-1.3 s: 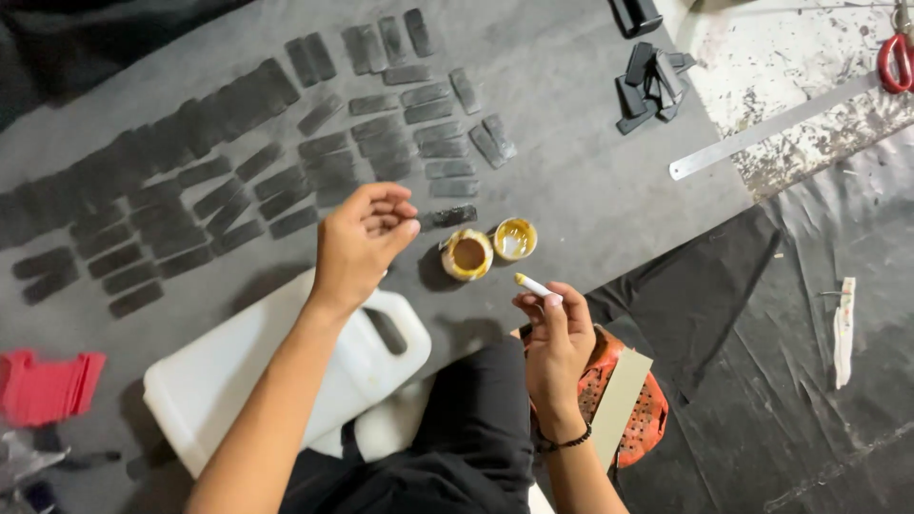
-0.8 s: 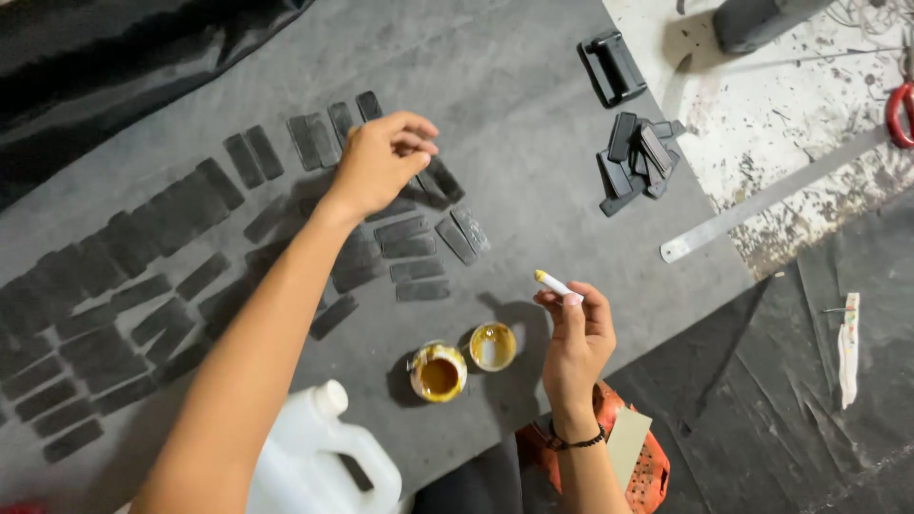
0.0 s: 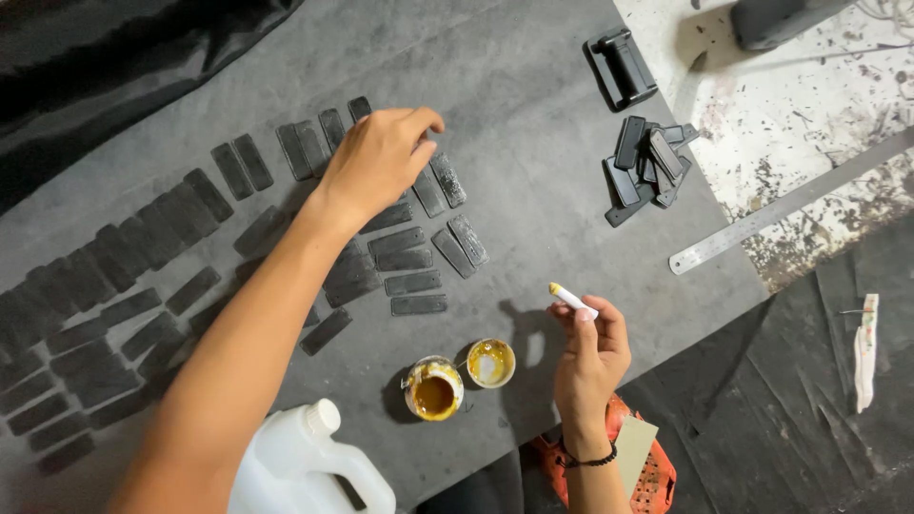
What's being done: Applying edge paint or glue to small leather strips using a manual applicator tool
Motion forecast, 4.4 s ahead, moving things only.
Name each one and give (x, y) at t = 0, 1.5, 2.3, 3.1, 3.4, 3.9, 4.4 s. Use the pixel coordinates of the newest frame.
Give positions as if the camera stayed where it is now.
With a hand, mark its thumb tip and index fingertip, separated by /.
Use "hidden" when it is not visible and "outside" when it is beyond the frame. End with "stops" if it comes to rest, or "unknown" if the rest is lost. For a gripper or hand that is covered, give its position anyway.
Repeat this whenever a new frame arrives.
white glue applicator stick: (571, 300) outside outside outside (450, 505) (439, 428) (436, 448)
left hand: (424, 143)/(436, 135) outside outside outside outside outside outside
right hand: (585, 314)/(585, 301) outside outside outside outside/(463, 501) (444, 431)/(447, 429) (454, 451)/(454, 450)

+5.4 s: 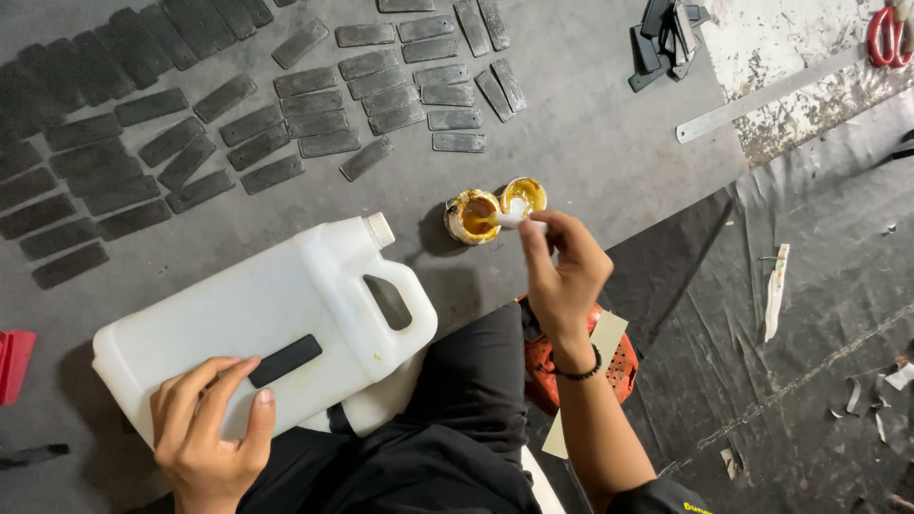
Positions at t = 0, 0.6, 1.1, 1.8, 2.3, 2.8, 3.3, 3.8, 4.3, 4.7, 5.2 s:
white glue applicator stick: (511, 220) (510, 251) (613, 239) (274, 377) (279, 368) (279, 381) (292, 354) (258, 376) (284, 354) (287, 350) (285, 382)
left hand: (256, 383)/(254, 363) (247, 381)/(245, 359) (260, 383)/(248, 372) (266, 385)/(235, 384) (262, 392)/(234, 389) stops
right hand: (528, 222)/(528, 221) (517, 251)/(518, 251) (640, 261)/(636, 246) (288, 374)/(279, 371) (284, 373)/(273, 374) (292, 382)/(278, 386) (304, 358)/(290, 359) (277, 375)/(256, 380) (299, 354)/(285, 356) (299, 348)/(288, 351) (299, 383)/(288, 389)

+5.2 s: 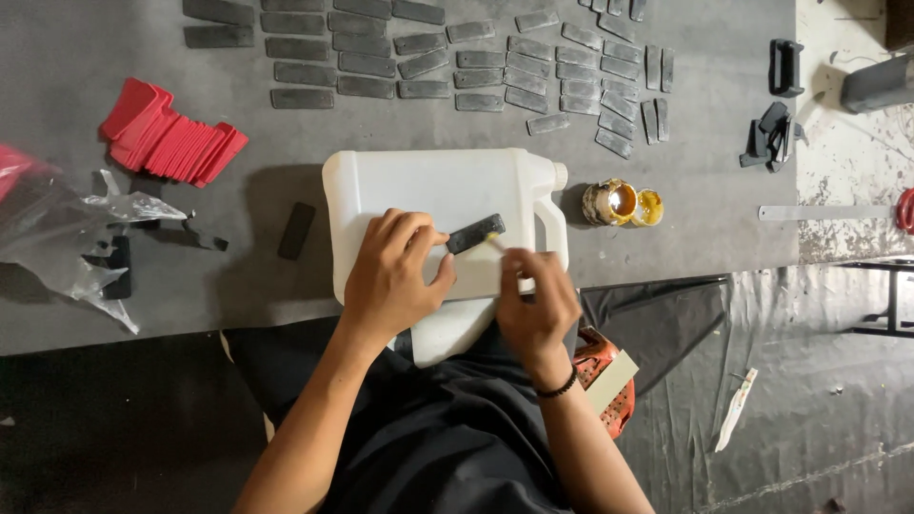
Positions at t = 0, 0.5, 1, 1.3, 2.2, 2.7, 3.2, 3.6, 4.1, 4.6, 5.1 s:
white glue applicator stick: (501, 247) (491, 238) (476, 247) (473, 243) (468, 251) (485, 253) (516, 235) (515, 225) (478, 241) (507, 229) (502, 246)
left hand: (447, 254)/(442, 247) (418, 245)/(439, 238) (403, 246)/(427, 230) stops
right hand: (510, 253)/(505, 253) (498, 249)/(492, 249) (481, 253)/(476, 253) (476, 247)/(470, 247) (475, 260)/(468, 260) (494, 259)/(488, 258) (521, 241)/(516, 242) (521, 231)/(519, 227) (484, 251)/(477, 250) (511, 236)/(506, 235) (504, 257)/(498, 257)

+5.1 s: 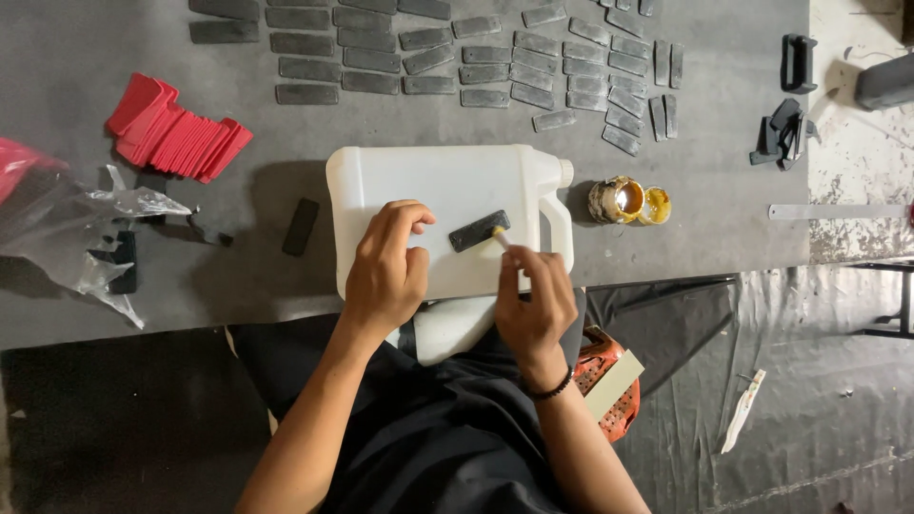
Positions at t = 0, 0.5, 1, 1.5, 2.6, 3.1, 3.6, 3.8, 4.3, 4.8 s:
white glue applicator stick: (507, 243) (573, 229) (547, 223) (551, 218) (694, 258) (714, 228) (710, 209) (714, 212) (645, 211) (504, 238)
black leather strip: (478, 230) (478, 230) (486, 232) (482, 227) (649, 173) (694, 117) (686, 112) stops
left hand: (405, 249)/(430, 226) (401, 251)/(415, 234) (453, 289)/(445, 254) (453, 260)/(454, 236) (638, 159)/(637, 149) (684, 98)/(692, 89) (675, 83)/(689, 83) (700, 76)/(713, 73) (669, 174)/(643, 192) (318, 246)/(315, 245)
right hand: (509, 254)/(503, 254) (589, 239)/(586, 233) (567, 226)/(560, 217) (570, 224)/(563, 216) (707, 266)/(702, 258) (726, 238)/(721, 232) (726, 217)/(718, 212) (729, 221)/(722, 216) (666, 219)/(657, 213) (532, 239)/(523, 228)

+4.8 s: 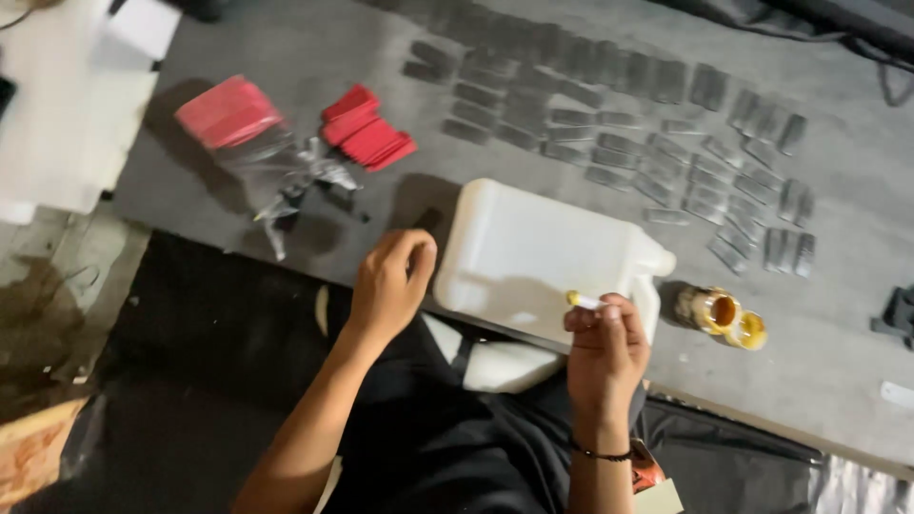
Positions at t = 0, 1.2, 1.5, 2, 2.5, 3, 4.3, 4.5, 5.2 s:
white glue applicator stick: (587, 301) (614, 350) (610, 343) (626, 348) (723, 363) (760, 322) (780, 330) (855, 373) (872, 387)
left hand: (433, 248)/(431, 247) (552, 267)/(567, 261) (569, 282)/(576, 267) (542, 255)/(536, 271) (501, 215)/(498, 217) (496, 214)/(503, 213) (516, 227)/(528, 232) (516, 228)/(527, 231) (559, 265)/(563, 258)
right hand: (614, 311)/(608, 299) (635, 362)/(631, 348) (631, 354)/(627, 341) (646, 360)/(641, 348) (734, 380)/(740, 375) (762, 328)/(768, 325) (800, 339)/(796, 339) (884, 391)/(871, 384) (899, 407)/(891, 394)

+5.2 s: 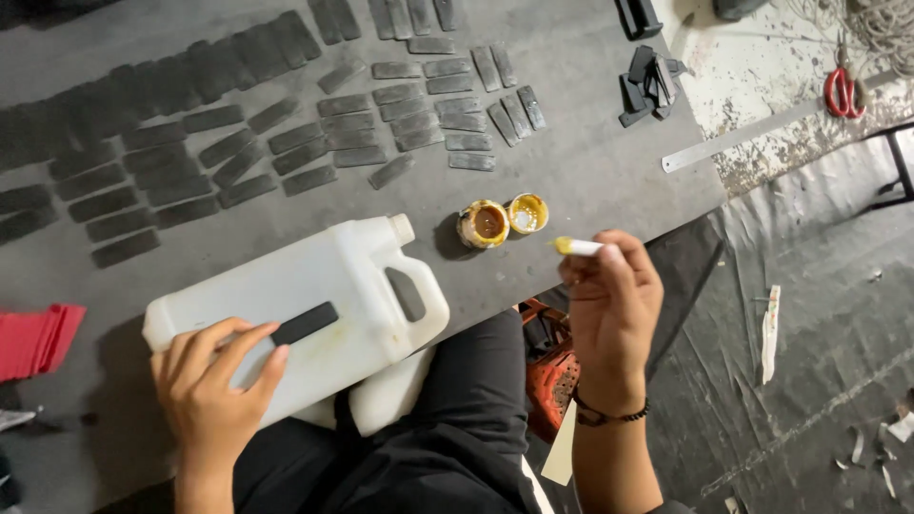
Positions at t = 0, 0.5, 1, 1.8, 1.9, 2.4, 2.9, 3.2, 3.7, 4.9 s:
white glue applicator stick: (580, 247) (440, 287) (309, 328) (304, 322) (285, 342) (319, 314) (314, 318) (318, 312) (330, 316) (281, 354)
black leather strip: (304, 323) (300, 325) (297, 326) (290, 329) (290, 330) (291, 329) (291, 329) (290, 329) (287, 330) (275, 338)
left hand: (278, 338)/(273, 329) (289, 350)/(266, 336) (286, 347)/(261, 347) (284, 349)/(258, 350) (282, 349)/(258, 351) (283, 347)/(261, 353) (282, 345)/(262, 353) (282, 346)/(262, 353) (281, 345)/(261, 354) (238, 366)/(225, 340)
right hand: (605, 250)/(595, 243) (474, 288)/(469, 276) (326, 329)/(320, 324) (314, 330)/(303, 330) (302, 341)/(288, 341) (328, 319)/(317, 318) (323, 316)/(315, 317) (327, 312)/(316, 313) (339, 312)/(328, 314) (292, 351)/(283, 355)

